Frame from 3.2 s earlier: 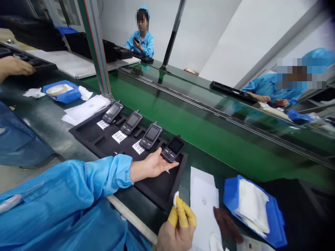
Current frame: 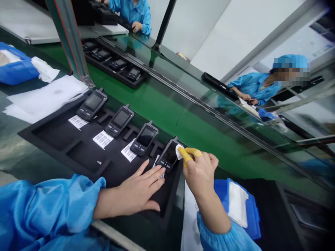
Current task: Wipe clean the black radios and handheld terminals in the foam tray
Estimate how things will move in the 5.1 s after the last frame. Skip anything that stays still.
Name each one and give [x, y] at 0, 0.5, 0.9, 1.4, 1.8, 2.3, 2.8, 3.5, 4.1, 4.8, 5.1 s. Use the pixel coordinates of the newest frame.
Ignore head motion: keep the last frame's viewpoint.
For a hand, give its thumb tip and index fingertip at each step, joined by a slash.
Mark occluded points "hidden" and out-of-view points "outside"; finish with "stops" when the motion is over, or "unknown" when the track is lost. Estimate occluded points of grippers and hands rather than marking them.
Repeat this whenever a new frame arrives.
white cleaning wipe: [179, 151] [166, 154] [171, 162] [165, 157] [177, 153] [172, 155] [150, 134] [136, 139] [139, 147] [152, 140] [137, 155]
left hand: [161, 210]/[165, 181] [161, 207]/[165, 177] [162, 206]/[166, 177] [160, 207]/[165, 177] [161, 207]/[165, 178] [153, 204]/[159, 182] [131, 181]/[135, 163] [130, 183]/[135, 164] [130, 179]/[136, 161] stops
right hand: [187, 157]/[179, 153] [173, 162]/[166, 157] [180, 170]/[172, 168] [173, 163]/[165, 160] [185, 161]/[179, 164] [182, 166]/[173, 163] [159, 141]/[153, 144] [140, 145]/[136, 143] [147, 152]/[141, 148] [159, 147]/[152, 148] [147, 162]/[138, 160]

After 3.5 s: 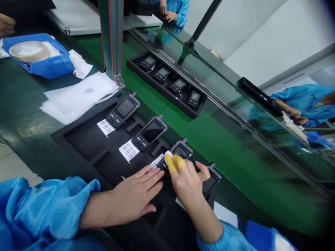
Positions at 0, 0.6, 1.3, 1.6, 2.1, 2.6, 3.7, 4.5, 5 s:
white cleaning wipe: [168, 156] [169, 166] [184, 159] [167, 175] [159, 132] [149, 133] [150, 136] [132, 118] [118, 119]
left hand: [157, 209]/[163, 185] [157, 204]/[164, 182] [157, 204]/[164, 184] [156, 205]/[164, 185] [131, 169]/[137, 154] [131, 172]/[137, 155] [131, 171]/[137, 155] [106, 145]/[109, 139] [107, 148]/[110, 141]
right hand: [173, 166]/[166, 160] [179, 175]/[171, 168] [193, 170]/[183, 168] [179, 189]/[168, 182] [162, 141]/[156, 141] [151, 137]/[146, 135] [153, 141]/[149, 142] [131, 121]/[126, 119] [118, 120]/[114, 119]

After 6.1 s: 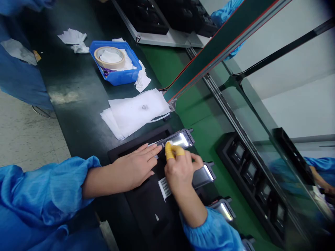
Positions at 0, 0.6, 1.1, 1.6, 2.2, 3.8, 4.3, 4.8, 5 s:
white cleaning wipe: [169, 145] [182, 176] outside outside hidden hidden hidden hidden hidden
right hand: [175, 153]/[168, 146] [199, 198]/[187, 194] outside outside outside unknown

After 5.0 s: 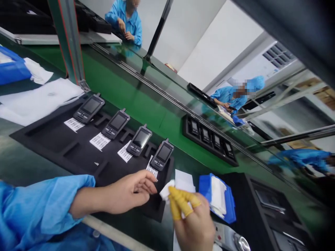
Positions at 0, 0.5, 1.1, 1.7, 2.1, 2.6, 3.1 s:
white cleaning wipe: [167, 190] [166, 151] [158, 159] [163, 152] [142, 139] [124, 125] [98, 140]
left hand: [147, 198]/[156, 185] [153, 189]/[155, 179] [153, 190]/[157, 178] [148, 190]/[151, 183] [127, 173]/[130, 166] [114, 170]/[118, 164] [86, 157]/[92, 155]
right hand: [175, 195]/[171, 188] [173, 153]/[170, 152] [168, 164]/[164, 166] [171, 165]/[165, 164] [151, 150]/[145, 151] [136, 135]/[131, 134] [114, 151]/[109, 153]

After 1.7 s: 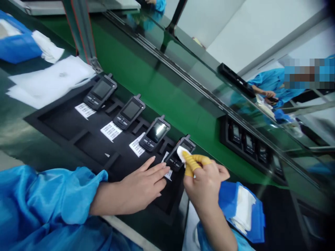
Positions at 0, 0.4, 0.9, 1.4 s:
white cleaning wipe: [182, 153] [158, 134] [142, 117] [115, 134]
left hand: [158, 191]/[163, 184] [136, 168]/[139, 161] [122, 165]/[127, 158] [92, 148]/[99, 146]
right hand: [189, 167]/[182, 166] [165, 146]/[158, 146] [149, 128]/[143, 125] [123, 143]/[118, 145]

